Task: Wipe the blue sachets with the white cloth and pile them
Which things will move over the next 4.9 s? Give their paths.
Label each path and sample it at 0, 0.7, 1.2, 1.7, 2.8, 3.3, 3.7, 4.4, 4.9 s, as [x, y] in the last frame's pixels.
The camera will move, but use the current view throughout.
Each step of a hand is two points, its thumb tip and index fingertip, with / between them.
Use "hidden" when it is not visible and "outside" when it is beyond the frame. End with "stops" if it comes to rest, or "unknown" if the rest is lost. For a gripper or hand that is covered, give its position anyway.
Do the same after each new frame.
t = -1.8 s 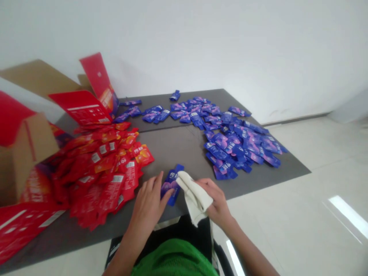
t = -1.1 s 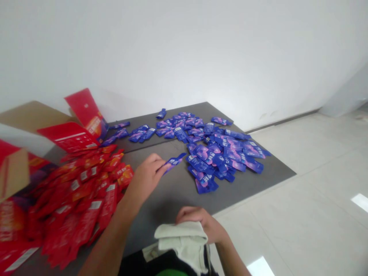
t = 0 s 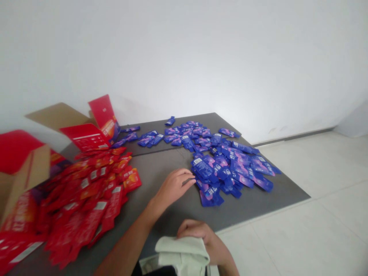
white cloth: [184, 255] [182, 251] [181, 244] [181, 239] [188, 235] [168, 208] [166, 202] [135, 241] [138, 234]
blue sachet: hidden hidden hidden [183, 142] [160, 221] [156, 226] [155, 227] [166, 215] [167, 212]
left hand: [195, 181]/[196, 179] [184, 148]/[184, 151] [194, 145]/[194, 141] [187, 144]/[185, 141] [155, 231]/[157, 209] [148, 260]/[155, 244] [146, 260]/[152, 250] [144, 259]/[149, 261] [144, 258]/[150, 258]

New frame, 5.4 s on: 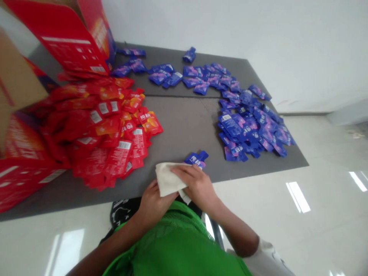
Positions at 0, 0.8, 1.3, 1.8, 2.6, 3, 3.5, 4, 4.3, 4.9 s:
white cloth: [170, 179] [197, 152] [188, 158] [181, 166] [222, 179] [234, 197] [239, 196] [240, 195] [241, 197] [233, 191]
blue sachet: [194, 162] [187, 170] [183, 173] [198, 159] [190, 167] [207, 140] [236, 122] [227, 126] stops
left hand: [178, 190]/[180, 192] [181, 189]/[185, 185] [181, 190]/[185, 185] [181, 190]/[183, 188] [190, 166]/[191, 154] [210, 142]/[204, 147] [239, 129]/[245, 128] [234, 137]/[237, 134] [222, 107]/[216, 112] [211, 91]/[207, 85]
right hand: [187, 178]/[173, 167] [210, 157]/[199, 143] [203, 163]/[191, 149] [194, 169]/[181, 156] [223, 177]/[220, 168] [237, 193]/[224, 184] [246, 194]/[226, 184] stops

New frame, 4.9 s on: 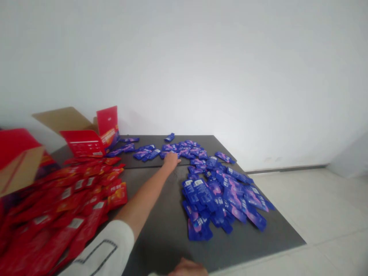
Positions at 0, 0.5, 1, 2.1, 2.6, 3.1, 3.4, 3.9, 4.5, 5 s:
white cloth: outside outside outside [143, 222] [145, 220] [140, 225] [140, 230] [138, 233] [144, 214] [142, 219]
blue sachet: [174, 161] [174, 163] [142, 237] [139, 249] [140, 247] [138, 252] [138, 255] [136, 256] [140, 243] [139, 247]
left hand: [180, 160]/[178, 156] [173, 161]/[170, 164] [136, 229]/[140, 228] outside outside outside outside outside outside outside

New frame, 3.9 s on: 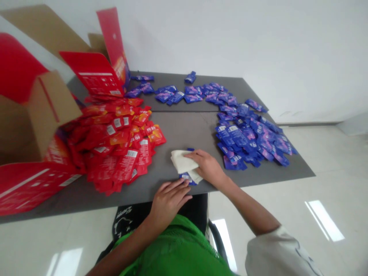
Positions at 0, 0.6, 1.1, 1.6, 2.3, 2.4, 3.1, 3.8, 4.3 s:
white cloth: [185, 163] [186, 151] [185, 154] [184, 154] [188, 157] [184, 172] [212, 174] [225, 203] [221, 202]
blue sachet: [187, 176] [188, 169] [188, 171] [188, 172] [188, 174] [190, 155] [190, 168] [210, 137] [233, 130]
left hand: [190, 196]/[190, 190] [190, 195]/[191, 189] [190, 195]/[191, 189] [190, 195]/[191, 190] [190, 195]/[190, 190] [189, 195]/[189, 191] [190, 172]/[186, 158] [213, 142]/[210, 145] [234, 137]/[243, 138]
right hand: [195, 165]/[184, 157] [199, 156]/[187, 147] [197, 159]/[186, 151] [197, 159]/[185, 150] [200, 161]/[188, 150] [197, 172]/[184, 161] [218, 175]/[212, 166] [227, 199]/[216, 196] [227, 201]/[214, 195]

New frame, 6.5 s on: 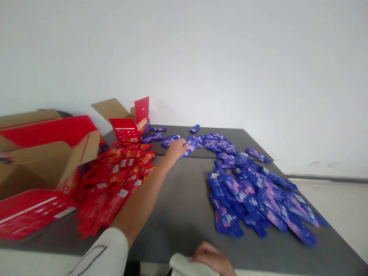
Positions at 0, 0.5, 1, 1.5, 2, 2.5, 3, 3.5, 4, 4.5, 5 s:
white cloth: [191, 267] outside [194, 228] [166, 201] [165, 196] [161, 199] [158, 204] [148, 218] [142, 228] [152, 216] [172, 195]
blue sachet: [191, 145] [165, 215] [161, 217] [157, 220] [157, 219] [157, 221] [156, 224] [167, 201] [168, 204] [167, 199] [159, 215]
left hand: [187, 146]/[186, 148] [159, 207]/[160, 194] [151, 263]/[159, 247] [152, 264]/[157, 248] [152, 262]/[156, 248] [152, 261]/[155, 248] [152, 262]/[155, 249] [152, 262]/[156, 250] [151, 261]/[155, 250] [152, 262]/[155, 250] [149, 254]/[154, 241]
right hand: [194, 274]/[188, 275] outside [195, 226]/[192, 215] [176, 205]/[167, 194] [175, 204]/[164, 193] [173, 207]/[161, 194] [170, 209]/[159, 196] [165, 216]/[153, 204] [161, 221]/[150, 210] [167, 216]/[155, 203] [182, 201]/[172, 185]

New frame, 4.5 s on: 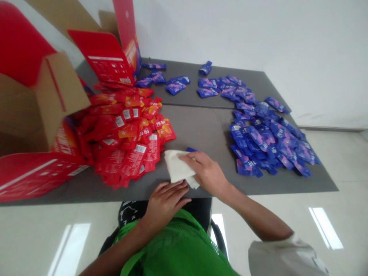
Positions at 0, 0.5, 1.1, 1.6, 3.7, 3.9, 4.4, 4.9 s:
white cloth: [179, 167] [200, 149] [226, 189] [235, 220] hidden [216, 198] [239, 219] [221, 188]
blue sachet: [191, 152] [188, 166] [188, 163] [258, 123] hidden hidden hidden hidden
blue sachet: [207, 93] [207, 93] [207, 93] [207, 93] hidden [215, 96] [193, 167] [185, 173]
left hand: [189, 198]/[188, 191] [188, 195]/[189, 186] [187, 169]/[184, 162] [257, 124]/[267, 119] [215, 97]/[211, 91] [217, 96]/[211, 95] [188, 160]/[188, 152] [184, 199]/[188, 185]
right hand: [195, 166]/[180, 157] [211, 154]/[201, 140] [228, 185]/[222, 182] [242, 219]/[220, 205] [218, 199]/[209, 195] [228, 211]/[211, 200] [239, 218]/[224, 210] [223, 185]/[217, 179]

